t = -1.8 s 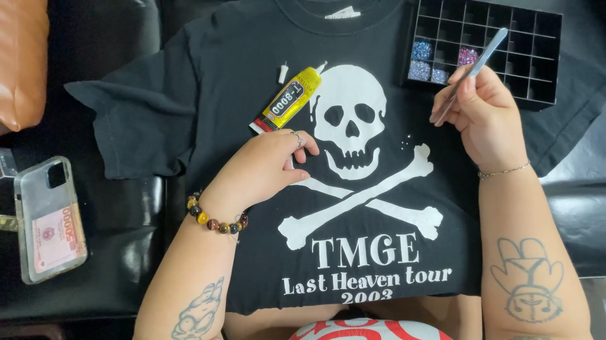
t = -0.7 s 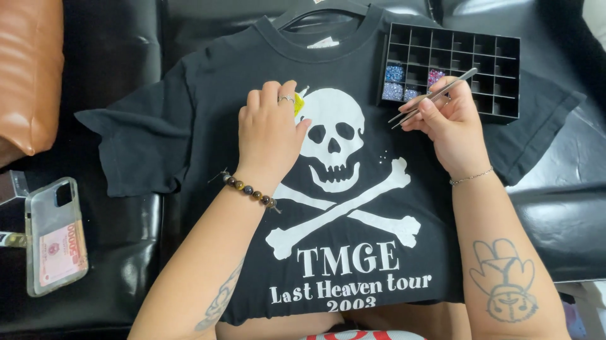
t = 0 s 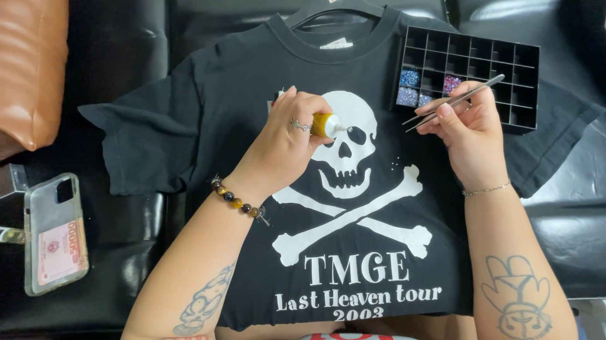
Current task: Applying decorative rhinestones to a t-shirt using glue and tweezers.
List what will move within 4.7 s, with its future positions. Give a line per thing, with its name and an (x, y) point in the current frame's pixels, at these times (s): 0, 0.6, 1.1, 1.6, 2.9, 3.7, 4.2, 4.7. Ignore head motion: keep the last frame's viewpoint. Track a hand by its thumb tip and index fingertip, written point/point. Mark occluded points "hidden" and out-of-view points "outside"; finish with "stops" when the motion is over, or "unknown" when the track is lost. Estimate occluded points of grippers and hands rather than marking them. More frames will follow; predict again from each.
yellow glue tube: (320, 124) (326, 133) (329, 139) (333, 142) (308, 133) (326, 127) (324, 139) (322, 121)
metal tweezers: (454, 101) (411, 107) (380, 119) (379, 126) (379, 119) (384, 131) (379, 159) (394, 118)
left hand: (326, 135)/(327, 114) (312, 126)/(339, 117) (304, 133)/(344, 114) (300, 132)/(350, 115) (315, 118)/(337, 123) (343, 133)/(338, 103) (336, 148)/(324, 133) (340, 127)/(322, 108)
right hand: (441, 106)/(451, 97) (398, 120)/(403, 110) (362, 129)/(368, 138) (364, 130)/(365, 135) (363, 133)/(367, 144) (369, 127)/(372, 130) (381, 136)/(376, 146) (369, 122)/(376, 131)

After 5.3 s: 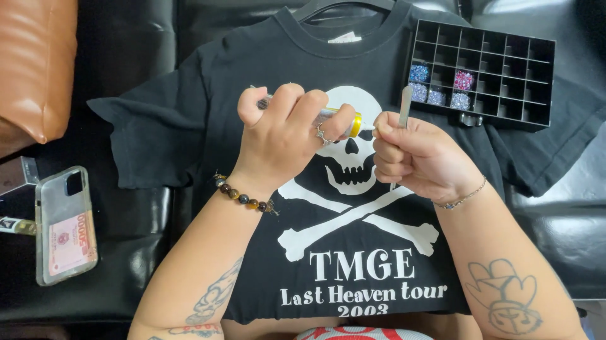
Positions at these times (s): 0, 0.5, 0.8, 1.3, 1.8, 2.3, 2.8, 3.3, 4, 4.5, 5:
yellow glue tube: (327, 117) (325, 119) (325, 118) (325, 124) (332, 144) (331, 141) (333, 136) (333, 139) (335, 139) (338, 138) (338, 134)
metal tweezers: (402, 121) (413, 119) (417, 121) (398, 130) (448, 100) (444, 105) (433, 117) (436, 121) (433, 124) (453, 96) (431, 96)
tiny rhinestone: hidden hidden hidden hidden (406, 153) (406, 153) (406, 153) (406, 153) (407, 153) (407, 132) (381, 118)
left hand: (327, 112)/(317, 123) (357, 121)/(332, 112) (349, 132)/(334, 111) (340, 114)/(355, 121) (351, 129)/(323, 138) (334, 151)/(350, 106) (325, 143)/(325, 127) (312, 143)/(323, 126) (309, 137)/(328, 129) (303, 131)/(326, 135) (327, 141)/(327, 133)
right hand: (382, 130)/(390, 140) (382, 127)/(377, 131) (382, 124)/(376, 127) (378, 132)/(375, 140) (441, 87)/(420, 96) (416, 124)/(425, 112) (419, 142)/(426, 123) (421, 143)/(426, 135) (419, 145)/(425, 140) (424, 113)/(444, 98) (406, 99)/(421, 95)

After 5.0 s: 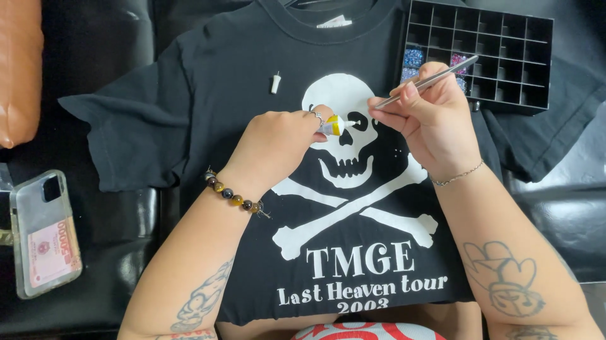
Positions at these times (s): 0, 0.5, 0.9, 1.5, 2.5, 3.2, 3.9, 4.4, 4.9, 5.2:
yellow glue tube: (330, 126) (332, 127) (331, 128) (331, 128) (329, 126) (329, 127) (330, 126) (328, 124) (306, 127) (304, 127)
metal tweezers: (426, 82) (428, 95) (428, 96) (430, 100) (427, 107) (427, 110) (428, 110) (427, 109) (387, 116) (359, 131)
tiny rhinestone: (374, 108) (360, 127) (358, 129) (357, 128) (355, 128) (354, 127) (354, 127) (351, 124) (342, 154) (323, 163)
left hand: (318, 133)/(318, 125) (300, 125)/(321, 122) (290, 126)/(331, 113) (291, 128)/(322, 121) (287, 128)/(322, 122) (296, 127)/(322, 123) (298, 126)/(320, 125) (299, 123)/(321, 120) (309, 146)/(303, 98) (301, 143)/(302, 99)
right hand: (400, 86)/(415, 82) (392, 107)/(419, 96) (393, 108)/(416, 98) (391, 111)/(418, 100) (386, 119)/(413, 107) (385, 119)/(413, 109) (384, 117)/(415, 111) (383, 116)/(416, 108) (357, 132)/(374, 122) (332, 149)/(349, 138)

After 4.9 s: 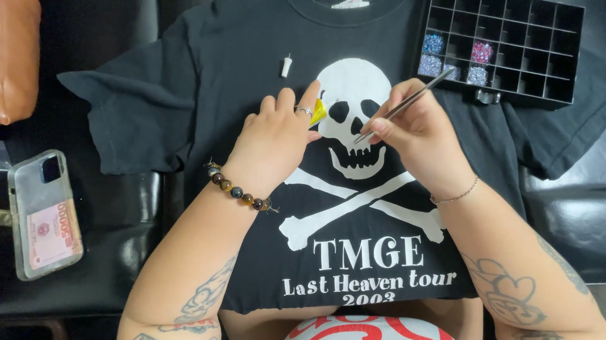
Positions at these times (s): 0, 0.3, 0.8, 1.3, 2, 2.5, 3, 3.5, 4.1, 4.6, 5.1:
metal tweezers: (404, 104) (374, 119) (366, 131) (365, 132) (363, 132) (362, 133) (368, 130) (365, 132) (363, 131) (369, 126) (486, 82)
tiny rhinestone: (355, 143) (334, 152) (332, 150) (332, 149) (332, 150) (332, 150) hidden hidden hidden hidden hidden
left hand: (318, 134)/(315, 83) (311, 131)/(314, 84) (310, 135)/(306, 103) (310, 138)/(307, 102) (309, 138)/(310, 100) (309, 137)/(311, 97) (309, 138)/(310, 99) (309, 136)/(308, 100) (309, 138)/(312, 97) (311, 135)/(307, 104) (309, 134)/(301, 106)
right hand: (372, 121)/(390, 110) (344, 138)/(363, 126) (340, 144)/(347, 140) (339, 142)/(349, 140) (339, 143)/(344, 140) (338, 146)/(344, 139) (341, 146)/(350, 141) (341, 146)/(348, 143) (339, 145)/(346, 141) (339, 142)/(351, 136) (443, 97)/(468, 83)

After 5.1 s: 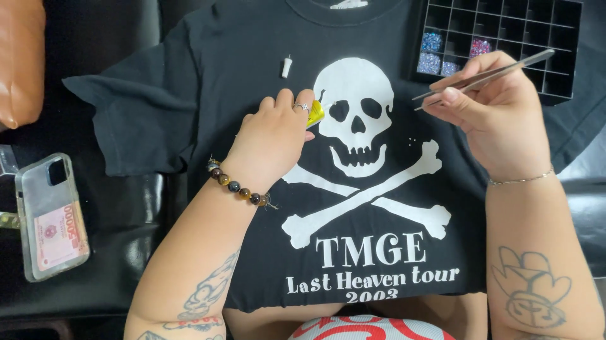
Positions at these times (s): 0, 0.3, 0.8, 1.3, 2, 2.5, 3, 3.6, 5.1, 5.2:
yellow glue tube: (313, 114) (313, 114) (324, 107) (322, 108) (322, 112) (322, 111) (322, 112) (323, 112) (326, 118) (326, 118)
metal tweezers: (485, 77) (505, 85) (466, 89) (475, 83) (470, 86) (469, 88) (452, 102) (445, 109) (443, 71) (431, 67)
tiny rhinestone: (410, 139) (410, 139) (410, 139) (410, 139) (410, 139) (410, 139) (410, 139) (412, 138) (383, 107) (374, 100)
left hand: (310, 133)/(302, 106) (311, 135)/(302, 105) (294, 122)/(313, 99) (309, 126)/(313, 100) (314, 134)/(316, 100) (313, 133)/(316, 103) (315, 130)/(316, 100) (315, 130)/(316, 100) (296, 130)/(318, 101) (323, 137)/(317, 107)
right hand: (442, 93)/(466, 79) (467, 98)/(491, 83) (433, 106)/(454, 89) (449, 95)/(467, 81) (454, 94)/(475, 80) (442, 110)/(466, 88) (434, 121)/(446, 108) (432, 124)/(444, 112) (415, 86)/(437, 70) (404, 79)/(423, 67)

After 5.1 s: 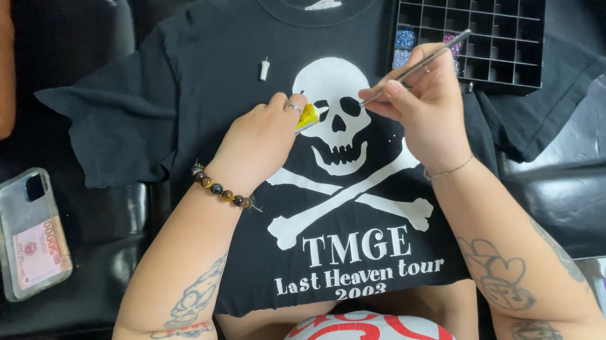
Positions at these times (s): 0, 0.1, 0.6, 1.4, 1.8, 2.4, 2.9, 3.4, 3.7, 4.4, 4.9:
metal tweezers: (415, 67) (404, 64) (393, 66) (388, 71) (389, 72) (387, 74) stops
tiny rhinestone: (361, 105) (351, 99) (342, 97) (336, 106) (333, 107) (332, 108) stops
left hand: (277, 132)/(298, 102) (304, 137)/(297, 108) (311, 136)/(298, 107) (279, 123)/(310, 107) (287, 127)/(309, 104) stops
right hand: (390, 83)/(409, 66) (378, 77)/(396, 64) (370, 71)/(387, 67) (365, 77)/(383, 74) (364, 80)/(383, 74) (362, 85)/(380, 76) stops

